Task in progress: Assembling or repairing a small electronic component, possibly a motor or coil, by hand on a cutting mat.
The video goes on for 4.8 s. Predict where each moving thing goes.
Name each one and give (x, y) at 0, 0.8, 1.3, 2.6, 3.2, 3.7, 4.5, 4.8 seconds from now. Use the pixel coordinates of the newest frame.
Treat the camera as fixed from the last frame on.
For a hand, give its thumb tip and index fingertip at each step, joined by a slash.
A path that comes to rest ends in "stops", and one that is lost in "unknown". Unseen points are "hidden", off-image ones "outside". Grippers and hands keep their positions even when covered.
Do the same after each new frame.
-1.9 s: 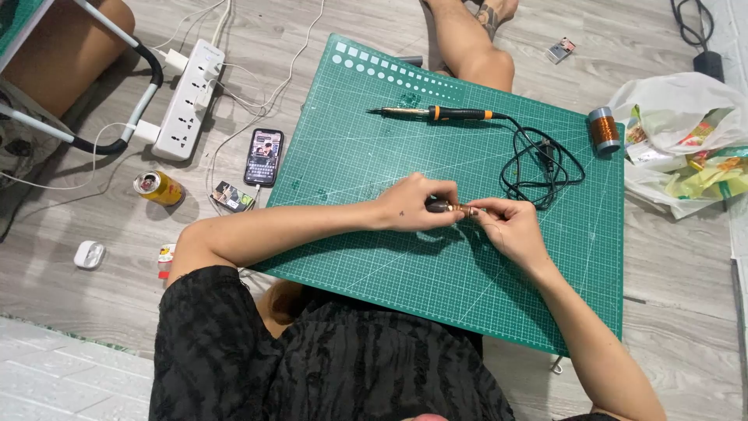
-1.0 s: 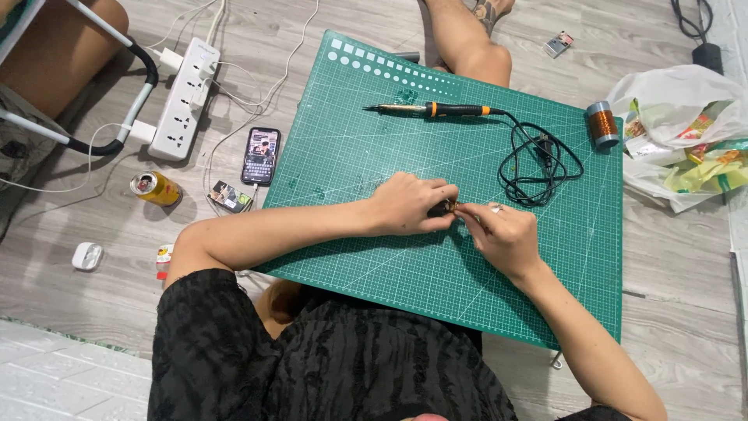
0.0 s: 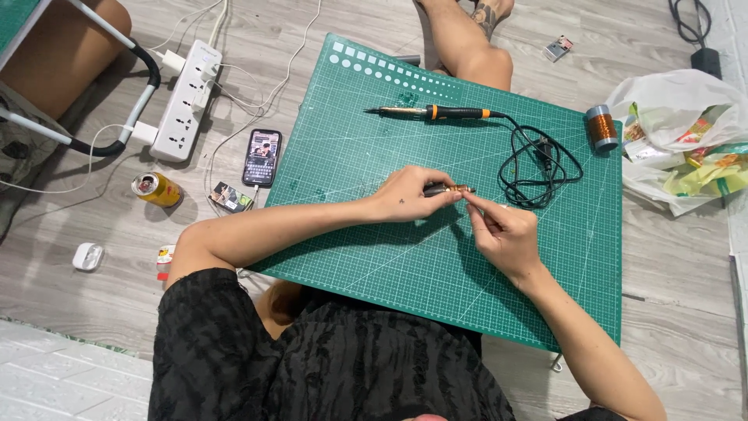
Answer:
small dark cylindrical component with copper wire coil: (449, 188) (445, 183) (446, 188) (446, 220) (447, 200) (451, 183) (448, 209) (447, 217)
left hand: (453, 198)/(452, 194) (454, 189)/(448, 195) (454, 194)/(449, 198) (455, 226)/(456, 213) (456, 206)/(457, 197) (457, 189)/(457, 188) (459, 217)/(455, 208) (456, 225)/(454, 212)
right hand: (474, 205)/(462, 195) (472, 201)/(458, 199) (471, 202)/(461, 199) (465, 206)/(472, 213) (464, 206)/(460, 206) (475, 204)/(463, 198) (472, 205)/(467, 203) (469, 207)/(468, 208)

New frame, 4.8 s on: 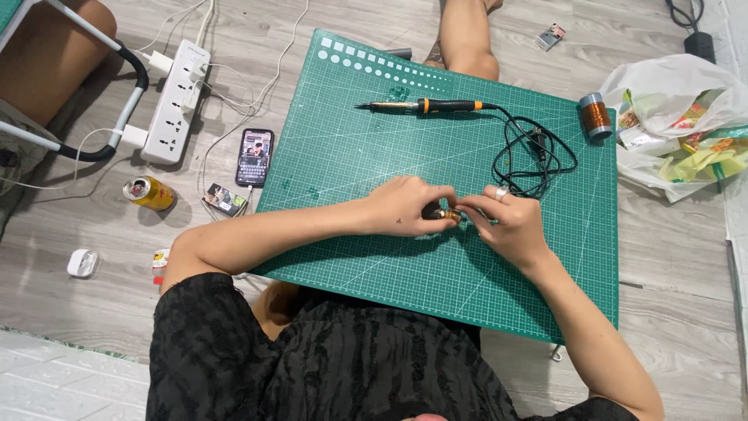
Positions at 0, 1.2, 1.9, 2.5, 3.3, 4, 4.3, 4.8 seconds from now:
small dark cylindrical component with copper wire coil: (443, 214) (441, 188) (444, 178) (445, 181) (444, 210) (442, 202) (440, 196) (444, 191)
left hand: (451, 221)/(449, 209) (453, 197)/(449, 189) (455, 184)/(451, 188) (452, 183)/(449, 190) (453, 219)/(445, 212) (447, 208)/(453, 188) (452, 206)/(451, 199) (454, 200)/(454, 199)
right hand: (464, 204)/(463, 204) (469, 200)/(454, 192) (467, 200)/(458, 190) (470, 198)/(462, 193) (466, 207)/(457, 202) (458, 206)/(454, 204) (465, 204)/(454, 200) (467, 200)/(460, 195)

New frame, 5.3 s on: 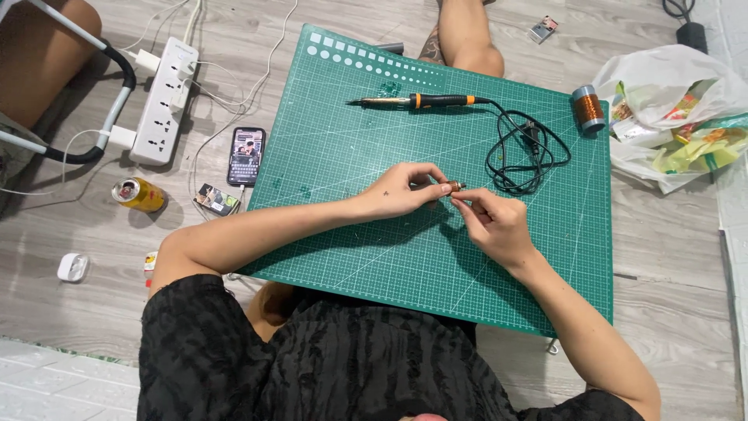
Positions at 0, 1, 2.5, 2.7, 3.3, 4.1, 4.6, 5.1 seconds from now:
small dark cylindrical component with copper wire coil: (443, 186) (445, 190) (449, 195) (438, 206) (437, 198) (439, 179) stops
left hand: (446, 188)/(448, 190) (447, 189)/(450, 194) (449, 192)/(446, 199) (450, 212)/(445, 208) (447, 209)/(447, 199) (448, 187)/(446, 183) (448, 183)/(443, 189) (448, 187)/(445, 191)

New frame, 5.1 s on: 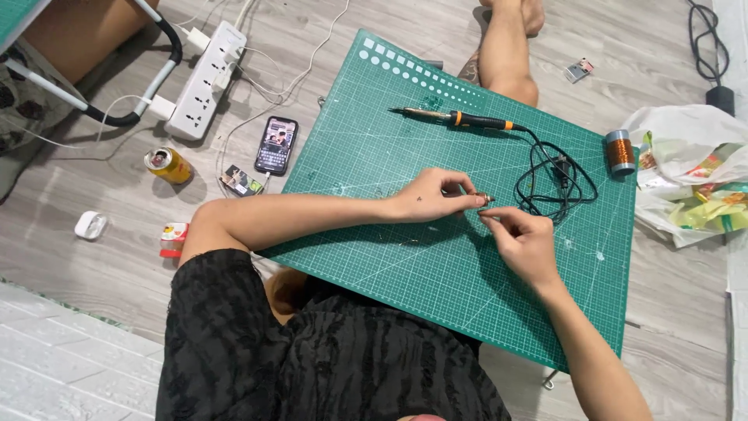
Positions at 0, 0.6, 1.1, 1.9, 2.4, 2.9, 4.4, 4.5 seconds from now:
small dark cylindrical component with copper wire coil: (470, 196) (467, 218) (467, 220) (474, 200) (476, 194) (474, 192) (476, 200) (474, 205)
left hand: (481, 201)/(476, 205) (478, 229)/(466, 225) (479, 229)/(478, 221) (484, 208)/(483, 199) (482, 202)/(483, 196) (478, 199)/(480, 195) (481, 200)/(480, 203) (480, 207)/(479, 207)
right hand: (487, 220)/(482, 217) (493, 218)/(487, 213) (493, 215)/(495, 221) (502, 209)/(486, 200) (499, 211)/(486, 193) (497, 210)/(485, 194) (491, 211)/(481, 212) (490, 215)/(479, 214)

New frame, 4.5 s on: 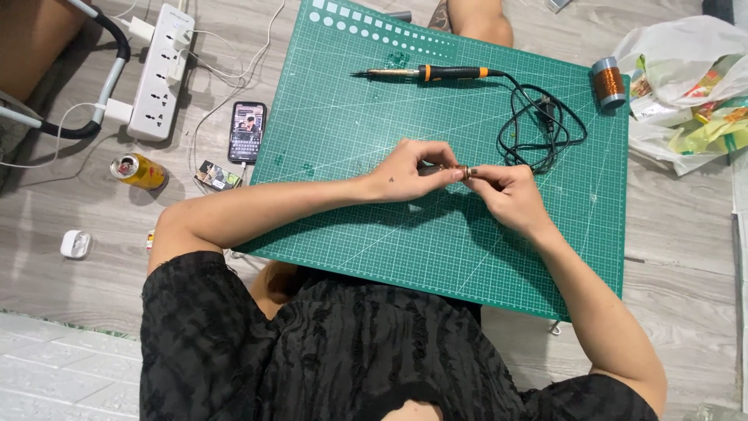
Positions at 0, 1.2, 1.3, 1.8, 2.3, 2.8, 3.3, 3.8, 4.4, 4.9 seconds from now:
small dark cylindrical component with copper wire coil: (452, 171) (449, 186) (448, 184) (443, 170) (451, 166) (450, 171) (454, 162) (455, 157) (455, 152) (459, 167)
left hand: (459, 172)/(458, 172) (460, 195)/(456, 187) (460, 193)/(457, 185) (459, 178)/(459, 169) (462, 172)/(462, 161) (463, 186)/(465, 163) (461, 172)/(465, 154) (456, 161)/(459, 149) (454, 151)/(456, 152) (461, 169)/(463, 169)
right hand: (472, 179)/(459, 180) (471, 172)/(472, 173) (472, 171)/(472, 173) (470, 171)/(462, 170) (478, 171)/(467, 167) (486, 173)/(471, 167) (483, 176)/(470, 172) (481, 171)/(468, 168) (479, 168)/(465, 164) (474, 174)/(465, 174)

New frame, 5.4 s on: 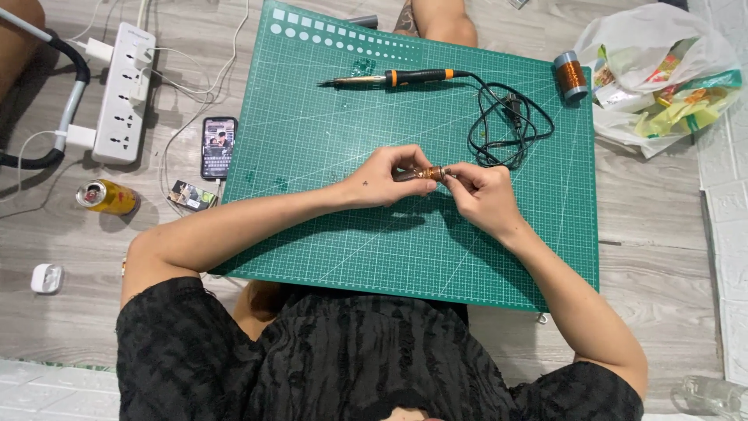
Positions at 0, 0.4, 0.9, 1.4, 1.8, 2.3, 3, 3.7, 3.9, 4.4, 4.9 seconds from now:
small dark cylindrical component with copper wire coil: (425, 174) (425, 161) (427, 176) (429, 199) (425, 198) (417, 182) (424, 163) (428, 180) (429, 194) (427, 204) (426, 204)
left hand: (430, 182)/(430, 173) (427, 166)/(429, 166) (427, 168)/(428, 179) (430, 198)/(430, 190) (433, 206)/(430, 202) (433, 188)/(432, 181) (425, 162)/(427, 161) (427, 178)/(429, 174) (428, 194)/(432, 177) (426, 205)/(431, 185) (426, 208)/(427, 201)
right hand: (448, 176)/(437, 176) (444, 181)/(435, 186) (441, 183)/(435, 188) (443, 182)/(440, 182) (442, 180)/(438, 185) (445, 181)/(444, 186) (452, 177)/(435, 174) (451, 181)/(432, 179) (443, 190)/(425, 187) (437, 196)/(433, 191) (437, 187)/(438, 188)

